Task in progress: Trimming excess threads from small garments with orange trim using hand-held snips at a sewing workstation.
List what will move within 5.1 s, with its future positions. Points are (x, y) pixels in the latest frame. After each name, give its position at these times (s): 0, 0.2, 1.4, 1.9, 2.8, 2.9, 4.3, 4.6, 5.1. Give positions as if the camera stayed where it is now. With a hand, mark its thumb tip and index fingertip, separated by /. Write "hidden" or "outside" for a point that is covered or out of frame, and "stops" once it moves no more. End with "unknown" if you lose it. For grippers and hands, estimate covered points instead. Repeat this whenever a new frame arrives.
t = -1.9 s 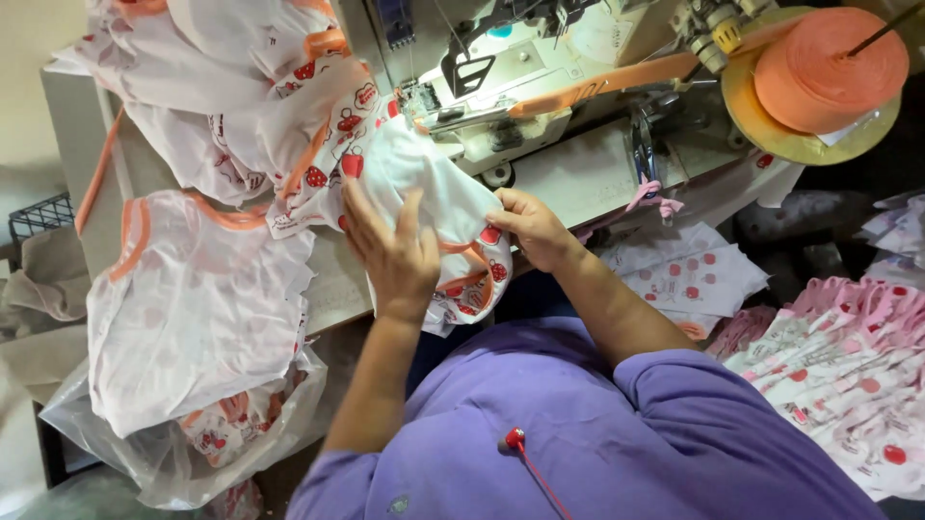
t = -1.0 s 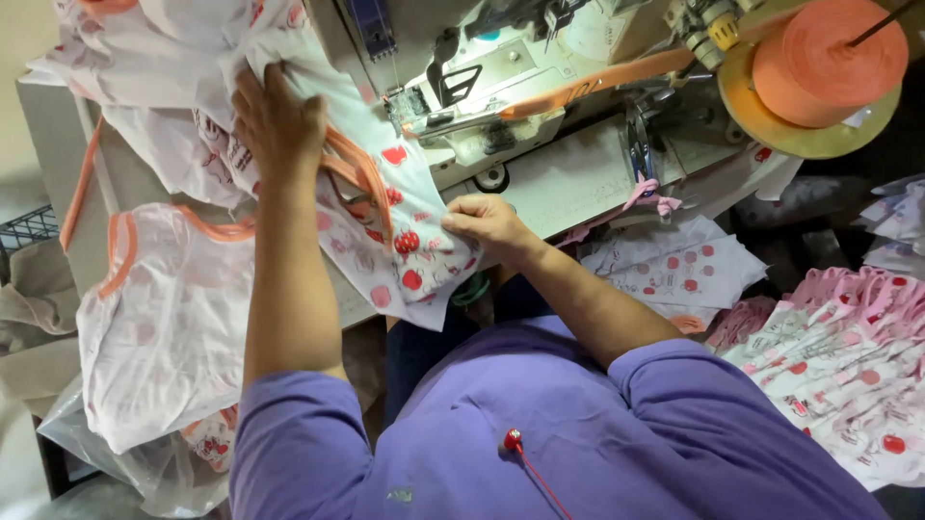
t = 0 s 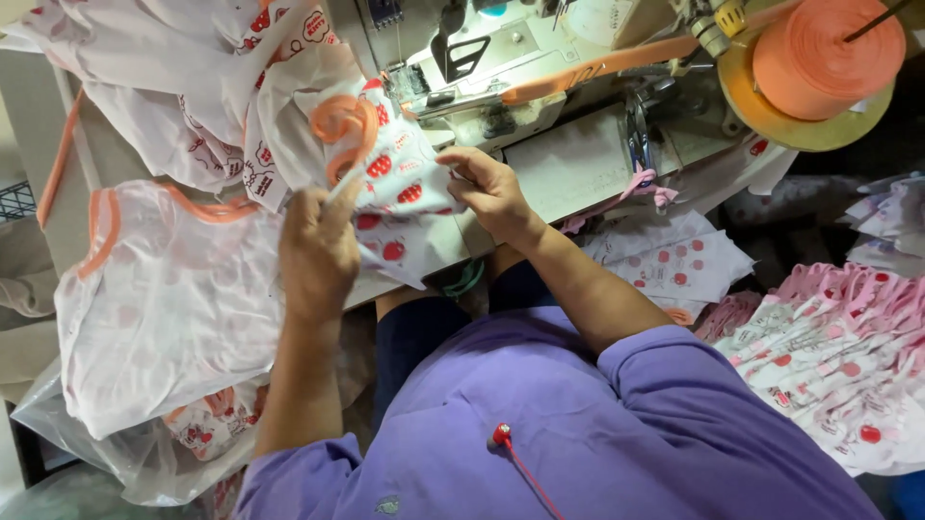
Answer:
small white printed garment with orange trim: (369, 166) (352, 143) (341, 115) (337, 108) (314, 104) (309, 101) (373, 246) (393, 259) (397, 272)
black thread snips: (637, 137) (637, 137) (637, 137) (637, 137) (633, 123) (628, 125) (494, 198) (445, 190) (422, 195)
left hand: (331, 215)/(358, 183) (302, 149)/(329, 131) (325, 76)/(273, 24) (333, 99)/(332, 65) (365, 133)/(342, 111) (343, 135)/(339, 118) (445, 328)/(451, 302) (382, 223)/(379, 211) (374, 251)/(381, 238)
right hand: (451, 183)/(437, 156) (429, 154)/(416, 139) (494, 213)/(487, 207) (636, 143)/(639, 156) (638, 138)/(638, 118) (622, 140)/(620, 125) (496, 203)/(483, 198) (444, 195)/(449, 202) (419, 192)/(436, 203)

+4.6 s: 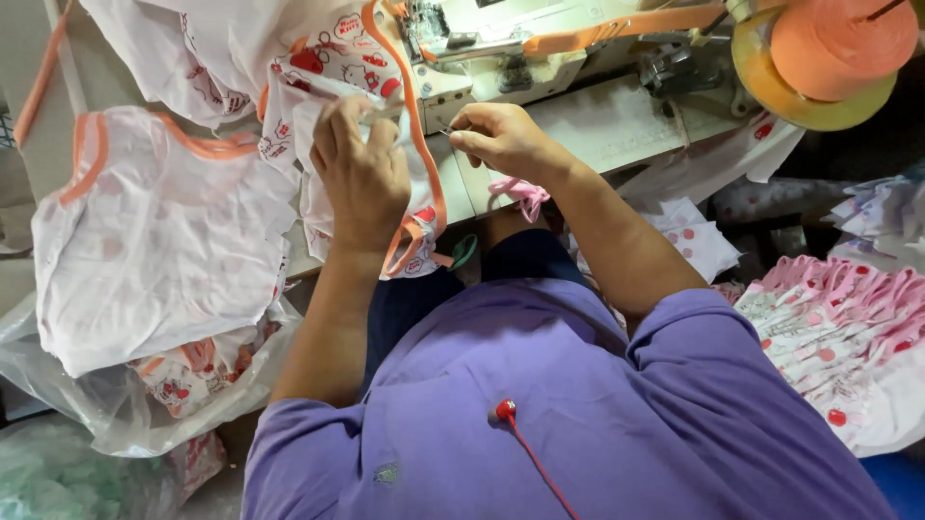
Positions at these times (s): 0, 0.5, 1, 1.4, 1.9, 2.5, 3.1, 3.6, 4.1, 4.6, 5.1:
small white printed garment with orange trim: (397, 195) (400, 209) (403, 213) (394, 210) (357, 209) (432, 206) (418, 213) (398, 199) (391, 196) (344, 231) (293, 216)
bunch of white printed garments with orange trim: (238, 51) (238, 51) (238, 51) (238, 51) (238, 51) outside outside outside (122, 77) stops
black thread snips: (454, 133) (430, 134) (407, 138) (471, 129) (462, 218) (485, 237) (480, 231) (455, 210) (454, 197) (468, 208) (440, 181)
left hand: (389, 155)/(387, 141) (378, 185)/(387, 172) (385, 175)/(388, 179) (363, 182)/(373, 178) (294, 140)/(249, 160) (301, 53)/(242, 13) outside outside (267, 61)/outside (235, 176)/(242, 153) (367, 197)/(373, 185)
right hand: (453, 138)/(457, 146) (428, 130)/(444, 144) (405, 153)/(428, 149) (473, 137)/(471, 138) (463, 232)/(450, 223) (472, 252)/(477, 256) (465, 246)/(456, 248) (435, 225)/(435, 234) (427, 216)/(439, 215) (460, 226)/(460, 230) (429, 200)/(430, 179)

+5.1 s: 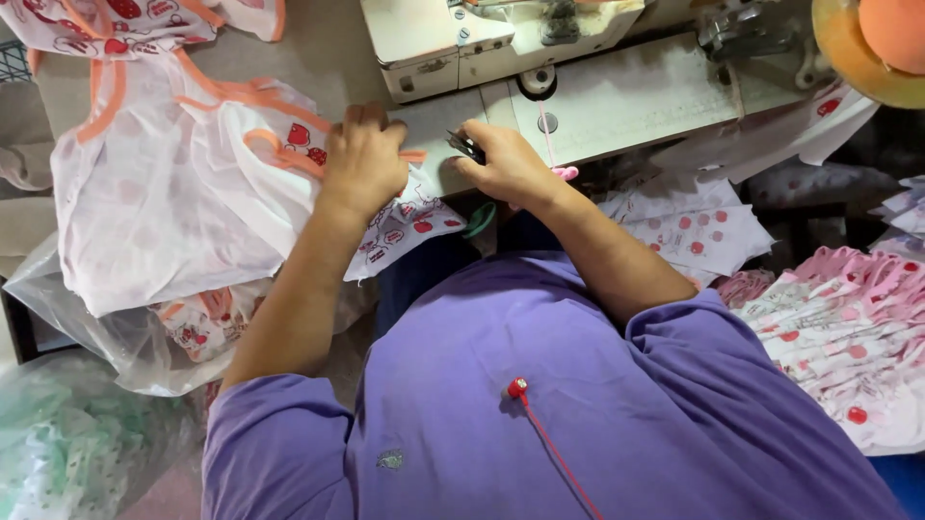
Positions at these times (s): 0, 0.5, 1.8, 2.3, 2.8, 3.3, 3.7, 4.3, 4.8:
small white printed garment with orange trim: (311, 173) (327, 181) (347, 183) stops
black thread snips: (465, 144) (491, 135) (485, 143) (488, 140) (489, 136) (485, 144) (483, 145) (488, 141) (522, 137)
left hand: (388, 158)/(394, 146) (455, 163)/(454, 153) (464, 148)/(459, 152) (463, 149)/(458, 151) (466, 148)/(461, 152) (465, 151)/(464, 153) (458, 152)/(457, 153) (462, 157)/(460, 156) (455, 160)/(449, 159)
right hand: (452, 165)/(455, 142) (467, 132)/(473, 137) (482, 149)/(479, 140) (485, 147)/(483, 137) (482, 142)/(479, 131) (487, 156)/(483, 142) (486, 159)/(481, 143) (483, 146)/(480, 133) (512, 141)/(510, 131)

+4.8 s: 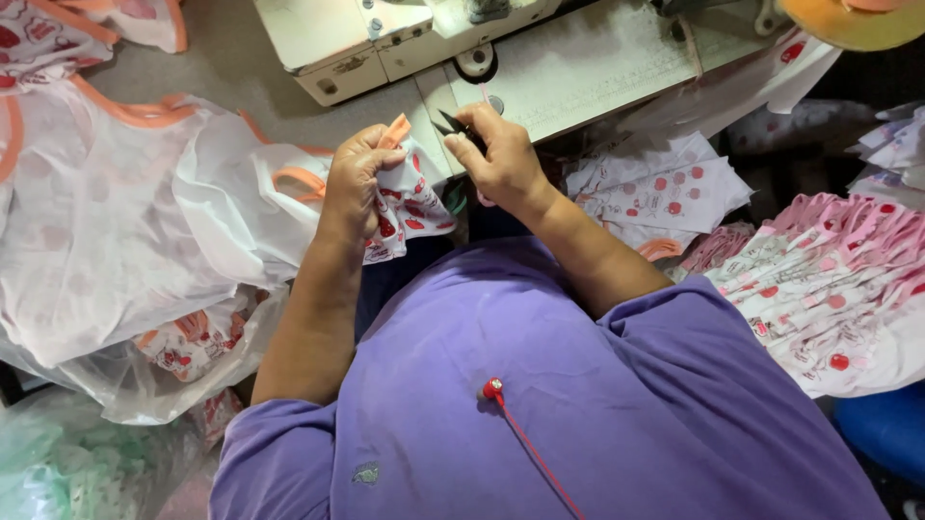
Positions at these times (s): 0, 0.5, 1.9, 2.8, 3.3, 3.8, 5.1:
small white printed garment with orange trim: (289, 196) (292, 196) (370, 257) (381, 260) (377, 265) (388, 254) (389, 259)
black thread snips: (461, 130) (431, 149) (494, 239) (508, 228) (495, 216) (514, 207) (456, 185)
left hand: (398, 159)/(392, 159) (405, 158)/(400, 156) (432, 281)/(436, 270) (385, 277)/(388, 290) (348, 321)/(339, 313) (404, 270)/(406, 281) (414, 257)/(407, 261)
right hand: (450, 136)/(447, 125) (425, 160)/(424, 150) (466, 258)/(460, 258) (481, 249)/(481, 247) (470, 240)/(460, 238) (488, 229)/(480, 227) (446, 197)/(458, 194)

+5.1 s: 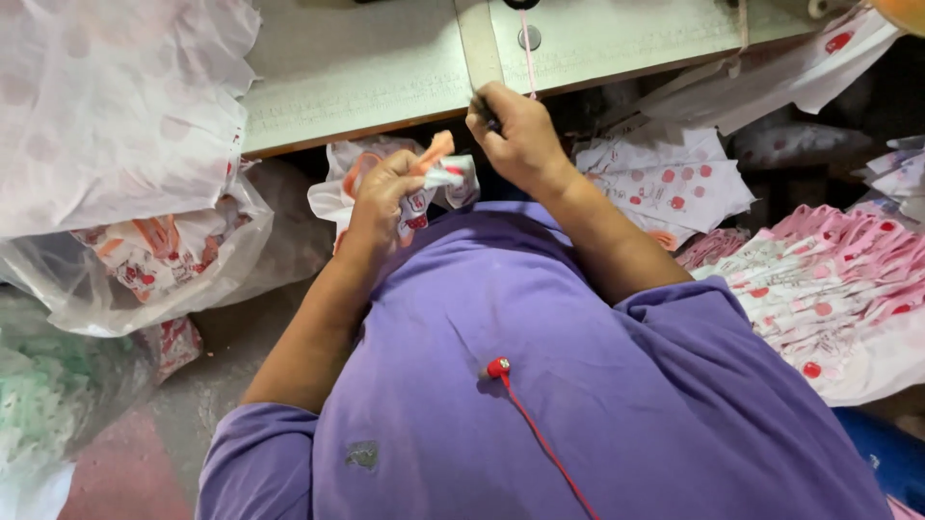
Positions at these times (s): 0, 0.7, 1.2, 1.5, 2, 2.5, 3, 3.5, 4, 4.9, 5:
black thread snips: (484, 110) (440, 166) (438, 168) (438, 166) (437, 158) (436, 168) (435, 169) (434, 165) (437, 167) stops
left hand: (424, 184)/(417, 186) (417, 166)/(416, 170) (429, 177)/(421, 177) (429, 182)/(424, 176) (433, 182)/(431, 175) (431, 177)/(422, 177) (425, 183)/(418, 182) (426, 188)/(420, 186) (432, 195)/(431, 184) (429, 185)/(428, 175) (428, 188)/(428, 177)
right hand: (471, 121)/(484, 121) (445, 177)/(434, 160) (445, 178)/(435, 164) (442, 177)/(431, 161) (442, 170)/(432, 158) (443, 178)/(433, 164) (442, 179)/(432, 166) (442, 176)/(434, 164) (442, 177)/(437, 166) (446, 185)/(439, 173) (445, 184)/(438, 172)

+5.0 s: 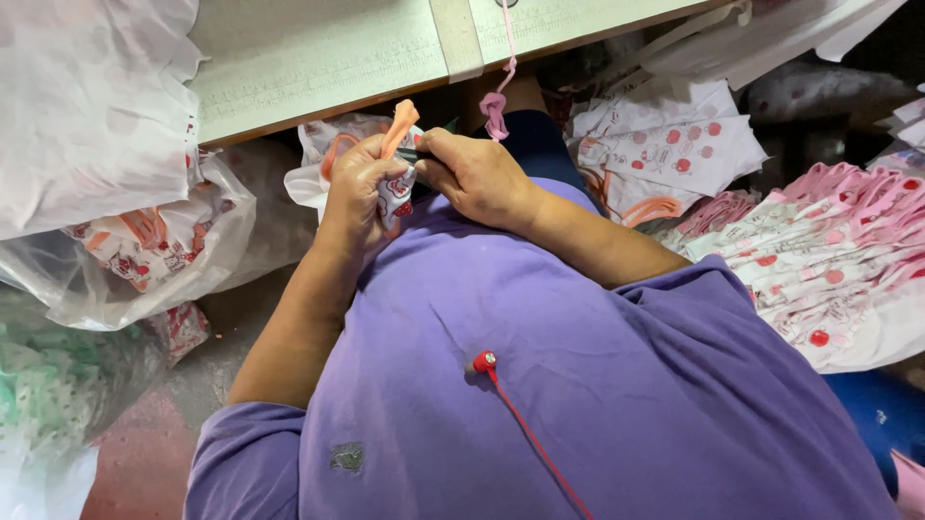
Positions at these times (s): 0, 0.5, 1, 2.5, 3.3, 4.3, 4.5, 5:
black thread snips: (410, 155) (411, 149) (414, 151) (420, 148) (423, 156) (435, 145) (419, 152) (420, 148)
right hand: (421, 166)/(413, 152) (416, 163)/(408, 150) (422, 163)/(412, 148) (426, 158)/(419, 149) (433, 165)/(428, 154) (440, 154)/(438, 141) (431, 163)/(425, 152) (428, 159)/(421, 148)

